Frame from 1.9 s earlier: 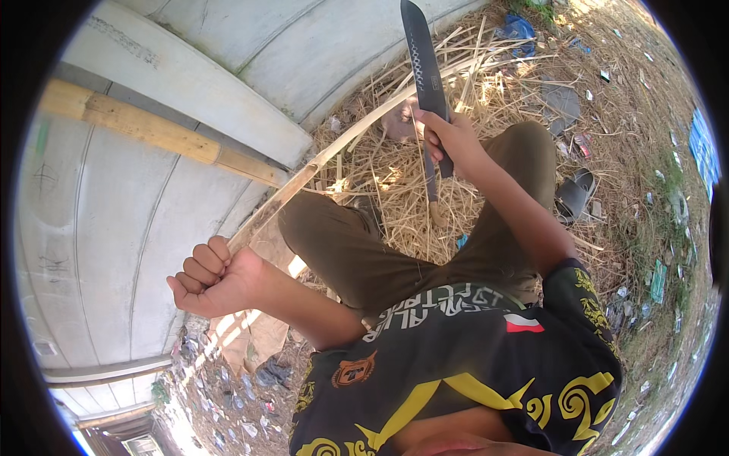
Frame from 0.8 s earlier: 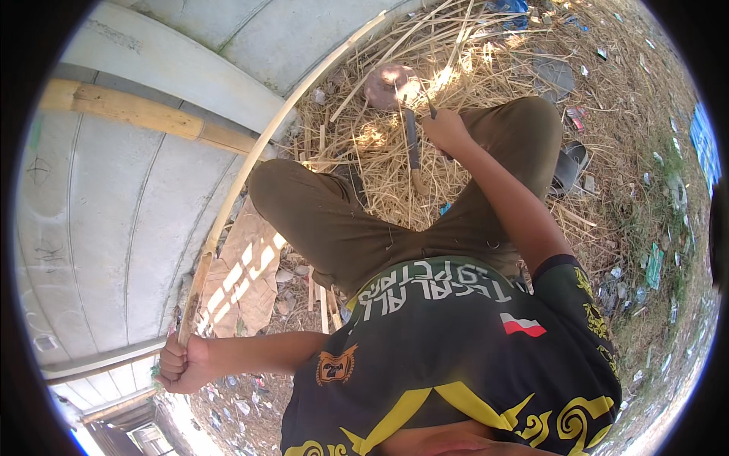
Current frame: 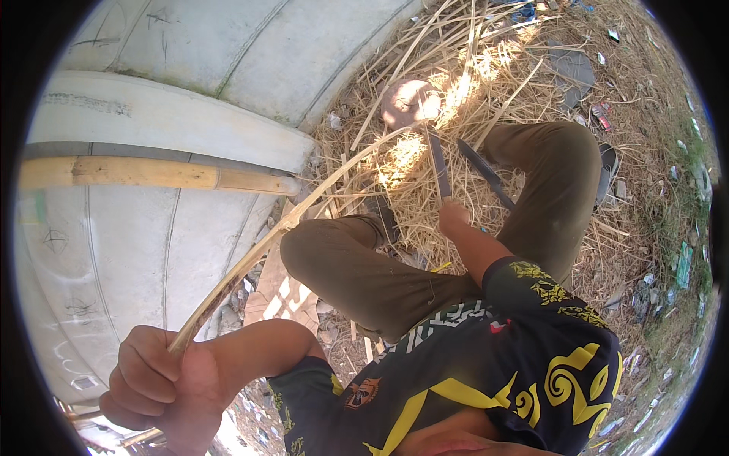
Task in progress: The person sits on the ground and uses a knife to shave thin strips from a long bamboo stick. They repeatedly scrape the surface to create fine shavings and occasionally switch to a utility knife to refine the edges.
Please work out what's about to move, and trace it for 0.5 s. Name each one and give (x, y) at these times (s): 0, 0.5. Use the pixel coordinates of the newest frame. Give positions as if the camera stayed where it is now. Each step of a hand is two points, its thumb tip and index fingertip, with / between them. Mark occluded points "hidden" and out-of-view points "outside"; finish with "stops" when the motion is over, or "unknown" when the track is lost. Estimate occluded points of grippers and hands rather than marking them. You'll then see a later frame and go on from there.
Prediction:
long split bamboo strip: (294, 217) (272, 183)
left hand: outside/(148, 414) (102, 439)/(116, 399)

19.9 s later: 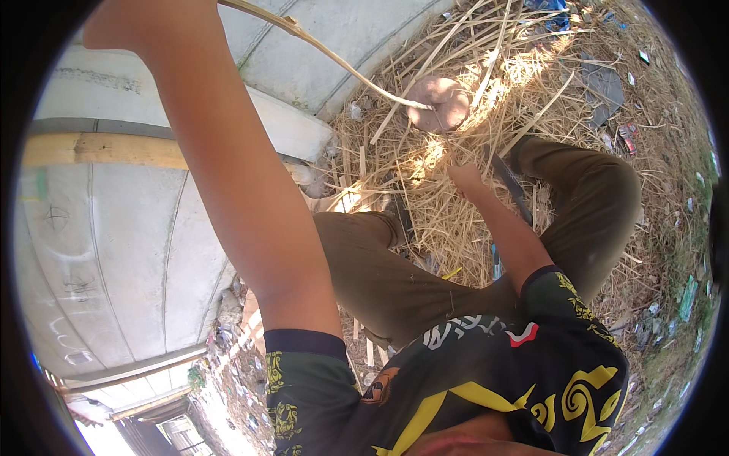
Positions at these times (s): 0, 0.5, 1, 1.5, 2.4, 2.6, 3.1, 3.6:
long split bamboo strip: (308, 39) (294, 28) (244, 219) (274, 197) outside (286, 41) (266, 164) (257, 135)
machete with wooden handle: (451, 156) (457, 142) (451, 81) (463, 13) outside outside outside (476, 32)
right hand: (454, 162)/(455, 170) (452, 161)/(458, 168) (439, 96)/(437, 112) (448, 17)/(456, 26) (372, 51)/(397, 62) (383, 41)/(417, 57) (434, 37)/(456, 53) (451, 66)/(472, 83)

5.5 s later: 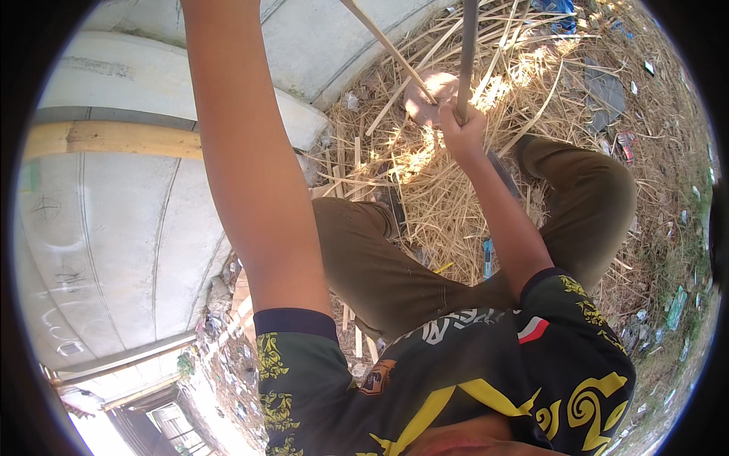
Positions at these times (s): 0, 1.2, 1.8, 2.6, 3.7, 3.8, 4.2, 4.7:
long split bamboo strip: hidden outside (261, 0) (265, 17) (316, 167) (306, 190) (270, 211) (298, 239)
machete with wooden handle: (468, 55) (447, 38) (406, 20) (488, 140) (454, 151) stops
right hand: (441, 108)/(449, 126) (434, 90)/(445, 107) (412, 99)/(415, 99) (460, 164)/(465, 168) (475, 162)/(479, 169) (489, 158)/(492, 167) (487, 240)/(488, 236) (484, 256)/(478, 252)

